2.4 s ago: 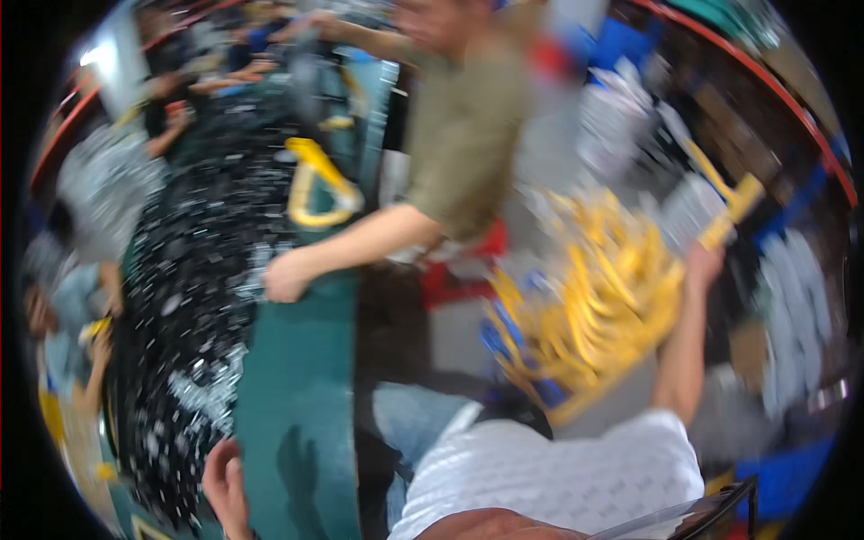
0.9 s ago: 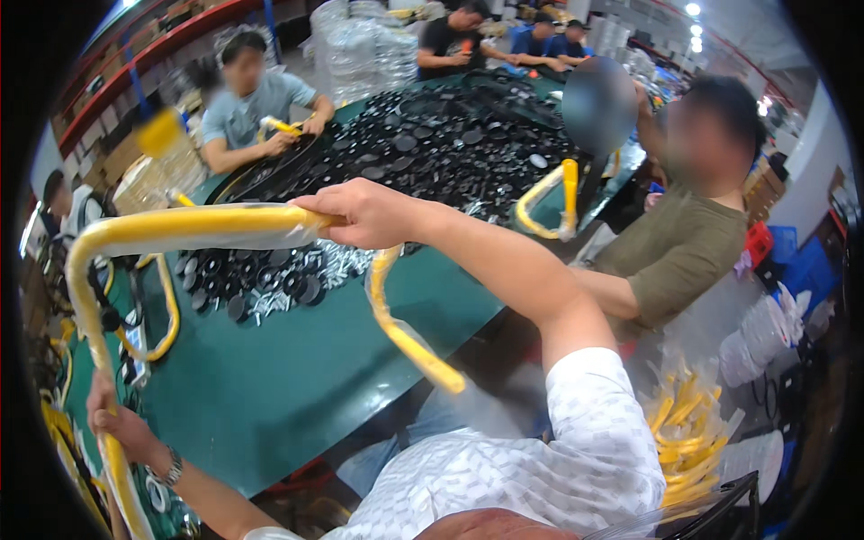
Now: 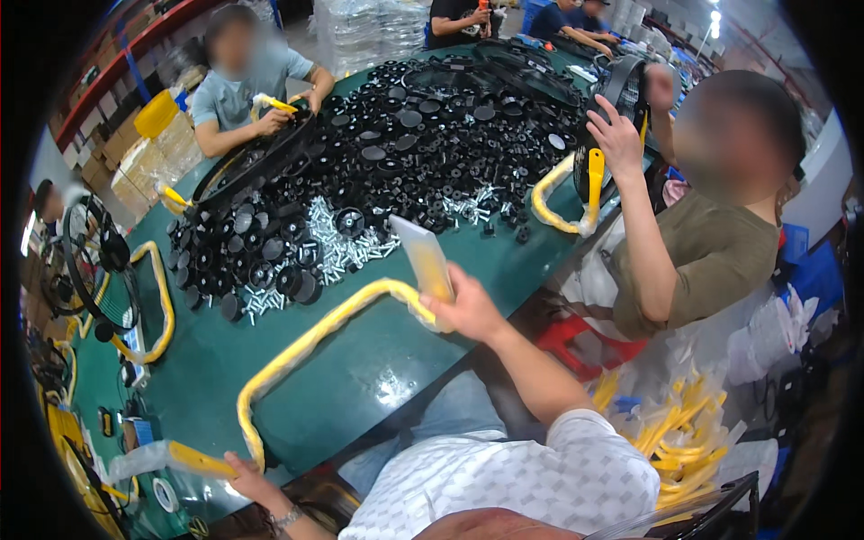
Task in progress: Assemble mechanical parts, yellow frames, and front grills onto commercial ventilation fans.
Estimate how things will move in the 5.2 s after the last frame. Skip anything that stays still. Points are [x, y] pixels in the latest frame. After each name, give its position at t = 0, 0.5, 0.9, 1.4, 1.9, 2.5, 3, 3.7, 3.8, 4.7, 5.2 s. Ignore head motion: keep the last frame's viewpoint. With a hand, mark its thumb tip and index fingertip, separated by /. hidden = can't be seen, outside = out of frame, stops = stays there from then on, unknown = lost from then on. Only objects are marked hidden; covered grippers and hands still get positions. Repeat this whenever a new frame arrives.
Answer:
yellow tubular fan stand: [313, 335] [314, 320] [314, 320] [315, 323] [320, 319] [323, 316] [320, 322] [305, 328] stops
black fan grille with motor: hidden hidden hidden [468, 73] [468, 73] [432, 124] [440, 98] [297, 54] [206, 221] [300, 360] [321, 345]
left hand: [221, 451]/[236, 453] [212, 427]/[213, 420] [250, 439]/[245, 435] [243, 449]/[232, 443] [248, 448]/[245, 441] [248, 443]/[235, 442] [254, 445]/[237, 443] [253, 447]/[243, 444] [227, 474]/[215, 445] [273, 460]/[268, 424] [263, 443]/[267, 422]
right hand: [420, 291]/[424, 265] [437, 291]/[445, 272] [424, 103]/[425, 111] [432, 107]/[440, 110] [450, 139]/[469, 131] [482, 97]/[499, 93] [467, 53]/[477, 62] outside [308, 62]/[306, 64] [446, 372]/[418, 336] [452, 291]/[458, 282]

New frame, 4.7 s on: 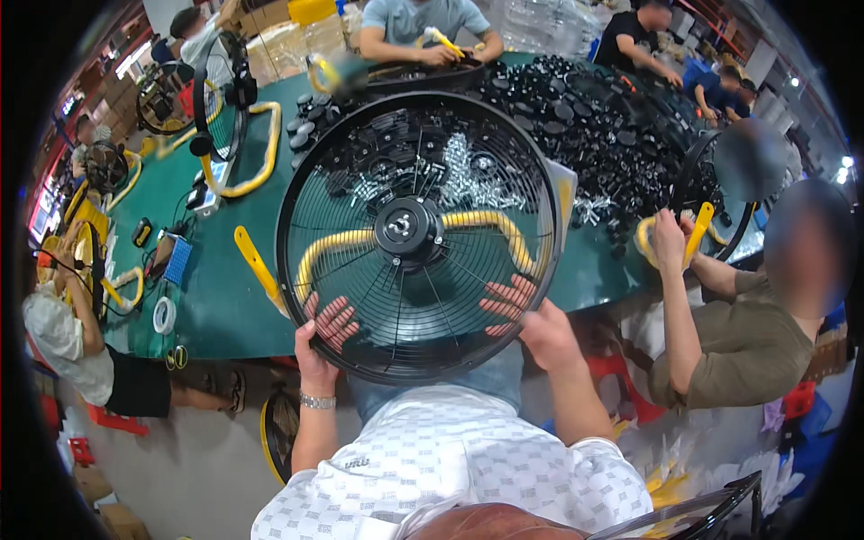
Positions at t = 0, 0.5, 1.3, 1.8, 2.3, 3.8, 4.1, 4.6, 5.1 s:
black fan grille with motor: [412, 235] [409, 250] [409, 252] [408, 252] [403, 253] [399, 254] [407, 255] [414, 251] [411, 246]
left hand: [308, 322]/[320, 292] [306, 306]/[317, 291] [304, 302]/[317, 291] [302, 301]/[316, 290] [296, 300]/[312, 289] [294, 299]/[314, 290] [292, 315]/[307, 306] [314, 318]/[322, 309] [380, 308]/[380, 280]
right hand: [525, 311]/[509, 276] [553, 256]/[560, 252] [532, 283]/[543, 265] [531, 288]/[543, 268] [530, 266]/[541, 250] [571, 205]/[581, 210] [548, 203]/[560, 198] [589, 175]/[592, 168] [427, 295]/[411, 282]

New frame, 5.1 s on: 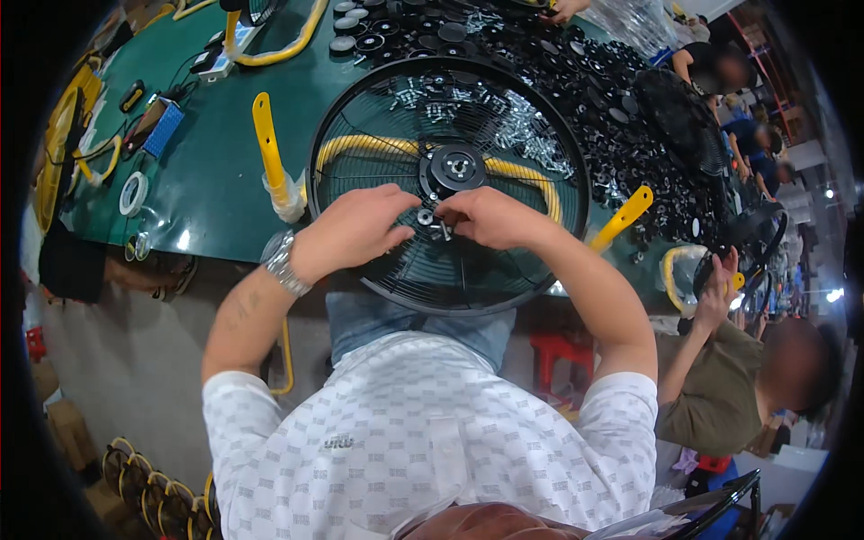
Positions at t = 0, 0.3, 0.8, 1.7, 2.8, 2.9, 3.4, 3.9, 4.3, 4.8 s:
small black spacer: hidden hidden [342, 203] hidden [296, 162] [290, 162] [301, 156] [311, 149] stops
silver bolt: hidden hidden [439, 239] [320, 167] [310, 161] [307, 163] [311, 156] hidden hidden hidden
silver bolt: hidden hidden hidden hidden hidden hidden hidden hidden [437, 234] [456, 212]
left hand: [407, 238]/[416, 206] [419, 226]/[426, 210] [324, 208]/[338, 186] [283, 163]/[287, 162] [291, 161]/[293, 164] [282, 150]/[285, 156] [287, 149]/[293, 153] [297, 143]/[308, 151] [187, 141]/[204, 133] [424, 236]/[427, 219]
right hand: [456, 236]/[441, 215] [447, 243]/[446, 227] [442, 250]/[444, 233] [322, 156]/[324, 151] [316, 170]/[308, 150] [313, 168]/[308, 149] [315, 159]/[313, 143] [317, 154]/[316, 136] [432, 170]/[429, 156] [463, 223]/[467, 212]

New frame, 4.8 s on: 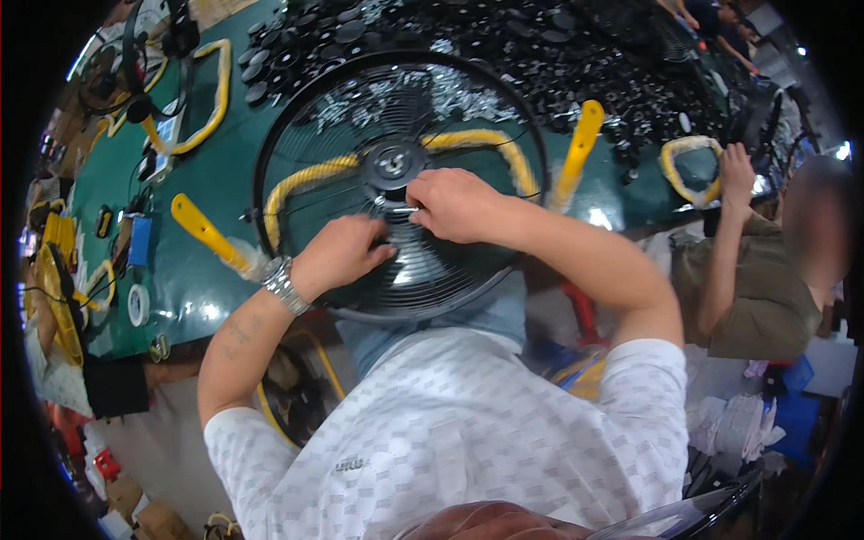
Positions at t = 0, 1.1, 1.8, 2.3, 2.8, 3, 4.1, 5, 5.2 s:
black fan grille with motor: [396, 173] [396, 173] [398, 173] [402, 175] [401, 177] [399, 177] [398, 180] [395, 177] [389, 145]
small black spacer: hidden [627, 171] hidden hidden [559, 124] [550, 124] hidden hidden hidden
silver bolt: [401, 211] [522, 122] [535, 118] [539, 126] [542, 126] [540, 127] hidden hidden hidden
left hand: [384, 245]/[382, 227] [522, 131]/[514, 132] [524, 130]/[529, 106] [518, 132]/[527, 123] [522, 131]/[525, 123] [524, 131]/[532, 121] [489, 108]/[500, 71] [249, 205]/[246, 162] [228, 170]/[228, 133]
right hand: [416, 217]/[416, 204] [635, 174]/[633, 158] [536, 128]/[531, 123] [548, 130]/[544, 120] [566, 123]/[557, 111] [560, 125]/[552, 111] [612, 196]/[603, 186] [499, 257]/[495, 221] [502, 226]/[496, 188]

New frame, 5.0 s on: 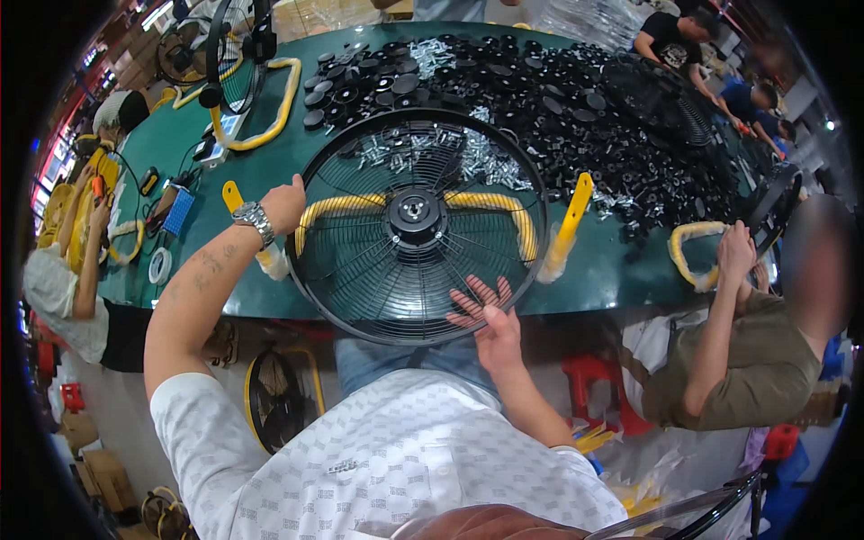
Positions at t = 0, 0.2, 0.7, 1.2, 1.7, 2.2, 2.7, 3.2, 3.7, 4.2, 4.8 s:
black fan grille with motor: [416, 220] [415, 191] [417, 156] [404, 167] [405, 173] [408, 177] [407, 193] [401, 189] [401, 194] stops
small black spacer: hidden hidden [620, 101] [620, 101] [600, 126] [584, 146] [587, 168] [583, 172] [579, 173] stops
left hand: [286, 213]/[293, 175] [277, 177]/[285, 145] [256, 172]/[237, 168] [256, 178]/[240, 173] [255, 153]/[250, 122] [555, 157]/[582, 136] [560, 162]/[588, 150] [554, 166]/[586, 159] [557, 171]/[582, 159] [551, 170]/[584, 162] [549, 175]/[595, 170]
right hand: [491, 308]/[496, 276] [497, 278]/[500, 245] [580, 283]/[564, 220] [545, 282]/[535, 226] [508, 307]/[520, 240] [471, 303]/[507, 246] [556, 192]/[564, 180] [558, 192]/[560, 197] [562, 195]/[562, 199] [560, 195]/[558, 200] [548, 200]/[552, 191]

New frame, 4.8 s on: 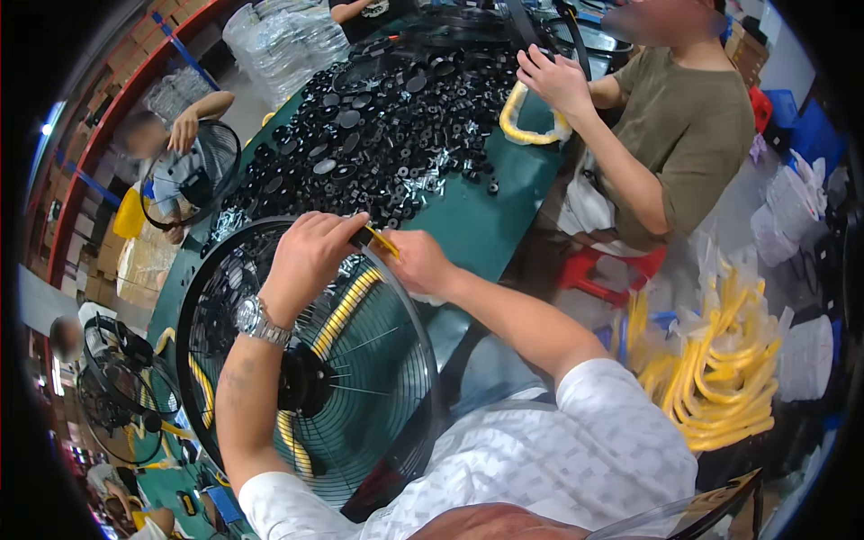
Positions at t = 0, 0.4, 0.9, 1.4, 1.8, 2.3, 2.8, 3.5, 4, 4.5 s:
round black locking knob: hidden hidden hidden [290, 152] [315, 197] [375, 199] [377, 210] [380, 211] [382, 211] [373, 217]
left hand: [349, 252]/[365, 211] [304, 324]/[293, 274] [243, 521]/[226, 512] [225, 297]/[223, 272] [258, 203]/[286, 191] [401, 259]/[364, 253] [398, 258]/[368, 254] [395, 259]/[367, 256] [397, 259]/[368, 256] [395, 253]/[363, 249]
right hand: [377, 259]/[374, 247] [367, 184]/[367, 168] [315, 177]/[312, 155] [300, 178]/[277, 138] [320, 218]/[307, 152] [376, 204]/[373, 173] [394, 196]/[367, 189] [377, 202]/[366, 199] [393, 153]/[382, 177] [387, 152]/[380, 152]

